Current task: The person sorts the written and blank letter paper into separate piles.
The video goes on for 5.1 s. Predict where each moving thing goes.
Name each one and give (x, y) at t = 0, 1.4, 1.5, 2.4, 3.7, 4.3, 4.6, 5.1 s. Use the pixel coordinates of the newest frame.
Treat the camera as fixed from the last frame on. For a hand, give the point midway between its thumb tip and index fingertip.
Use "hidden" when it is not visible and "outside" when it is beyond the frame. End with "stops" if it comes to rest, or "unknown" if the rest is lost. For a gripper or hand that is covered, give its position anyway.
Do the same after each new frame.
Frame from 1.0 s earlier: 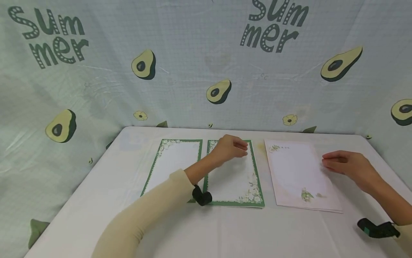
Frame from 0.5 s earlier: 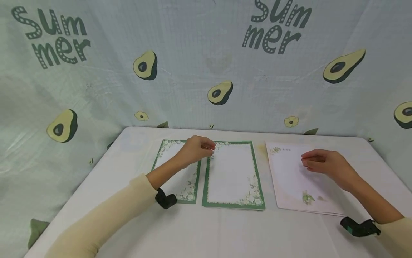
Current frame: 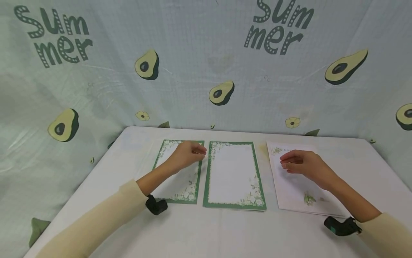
green floral-bordered letter paper: (233, 174) (233, 173) (233, 174) (235, 174) (237, 174) (236, 172) (235, 166) (231, 161)
left hand: (203, 154) (204, 163) (204, 163) (207, 163) (211, 160) (210, 158) (207, 154) (202, 151)
right hand: (279, 164) (256, 170) (256, 170) (256, 168) (257, 166) (257, 162) (257, 159) (254, 155)

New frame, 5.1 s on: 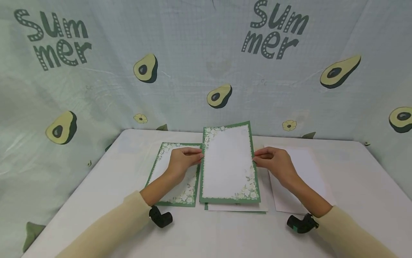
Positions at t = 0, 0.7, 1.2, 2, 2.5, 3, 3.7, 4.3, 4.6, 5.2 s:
green floral-bordered letter paper: (229, 163) (223, 159) (221, 159) (210, 157) (198, 157) (186, 160) (175, 163) (174, 167) (175, 169) (175, 171)
left hand: (200, 153) (194, 151) (191, 150) (181, 148) (170, 149) (159, 152) (151, 154) (151, 156) (153, 158) (154, 159)
right hand: (251, 157) (246, 155) (243, 154) (234, 152) (221, 153) (209, 154) (198, 159) (196, 162) stops

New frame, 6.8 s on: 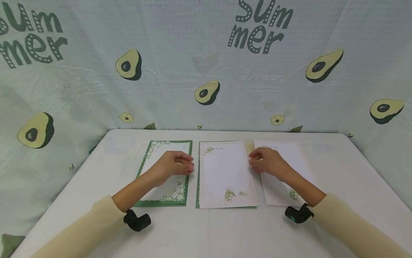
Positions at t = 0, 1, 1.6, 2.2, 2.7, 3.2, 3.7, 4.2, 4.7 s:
pale pink letter paper: (225, 173) (224, 173) (226, 172) (226, 171) (224, 167) (226, 165) (228, 162) (232, 160) (239, 159)
left hand: (189, 164) (197, 167) (199, 162) (200, 160) (197, 157) (198, 156) (200, 153) (203, 151) (210, 150)
right hand: (247, 160) (245, 161) (245, 158) (245, 157) (245, 155) (247, 153) (249, 151) (253, 149) (260, 148)

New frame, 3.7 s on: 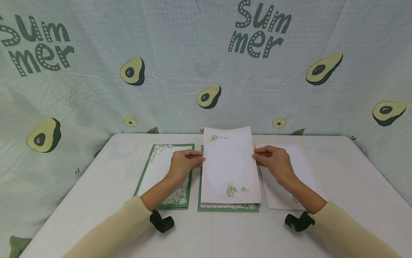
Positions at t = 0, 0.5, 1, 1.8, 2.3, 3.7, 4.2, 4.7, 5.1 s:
pale pink letter paper: (229, 165) (233, 162) (240, 162) (254, 161) (264, 162) (289, 171) (288, 176) stops
left hand: (202, 156) (205, 154) (211, 153) (224, 152) (234, 153) (260, 163) (259, 168) (256, 166) (235, 160)
right hand: (251, 154) (254, 152) (261, 150) (276, 150) (287, 150) (309, 157) (306, 165) (310, 164) (288, 165)

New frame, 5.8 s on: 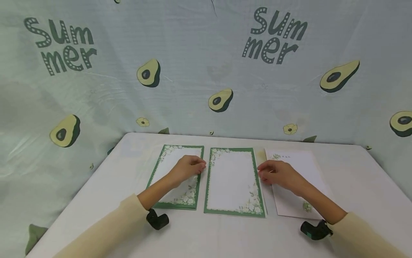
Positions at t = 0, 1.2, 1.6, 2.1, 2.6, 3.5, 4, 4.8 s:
green floral-bordered letter paper: (233, 180) (236, 180) (237, 179) (237, 179) (239, 178) (235, 166) (230, 163) (226, 163)
left hand: (202, 164) (212, 163) (210, 164) (210, 163) (211, 161) (203, 152) (197, 150) (191, 150)
right hand: (256, 172) (255, 169) (252, 165) (253, 163) (255, 161) (255, 150) (249, 149) (244, 151)

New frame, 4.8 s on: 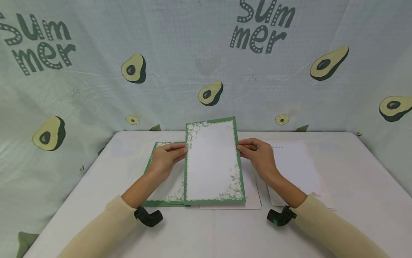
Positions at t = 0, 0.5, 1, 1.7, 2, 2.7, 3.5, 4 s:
green floral-bordered letter paper: (212, 161) (209, 159) (200, 162) (189, 163) (184, 163) (173, 162) (165, 168) (167, 169)
left hand: (182, 147) (178, 146) (172, 146) (161, 146) (157, 148) (148, 146) (144, 153) (147, 155)
right hand: (235, 145) (231, 144) (223, 146) (212, 148) (208, 149) (197, 148) (188, 154) (189, 155)

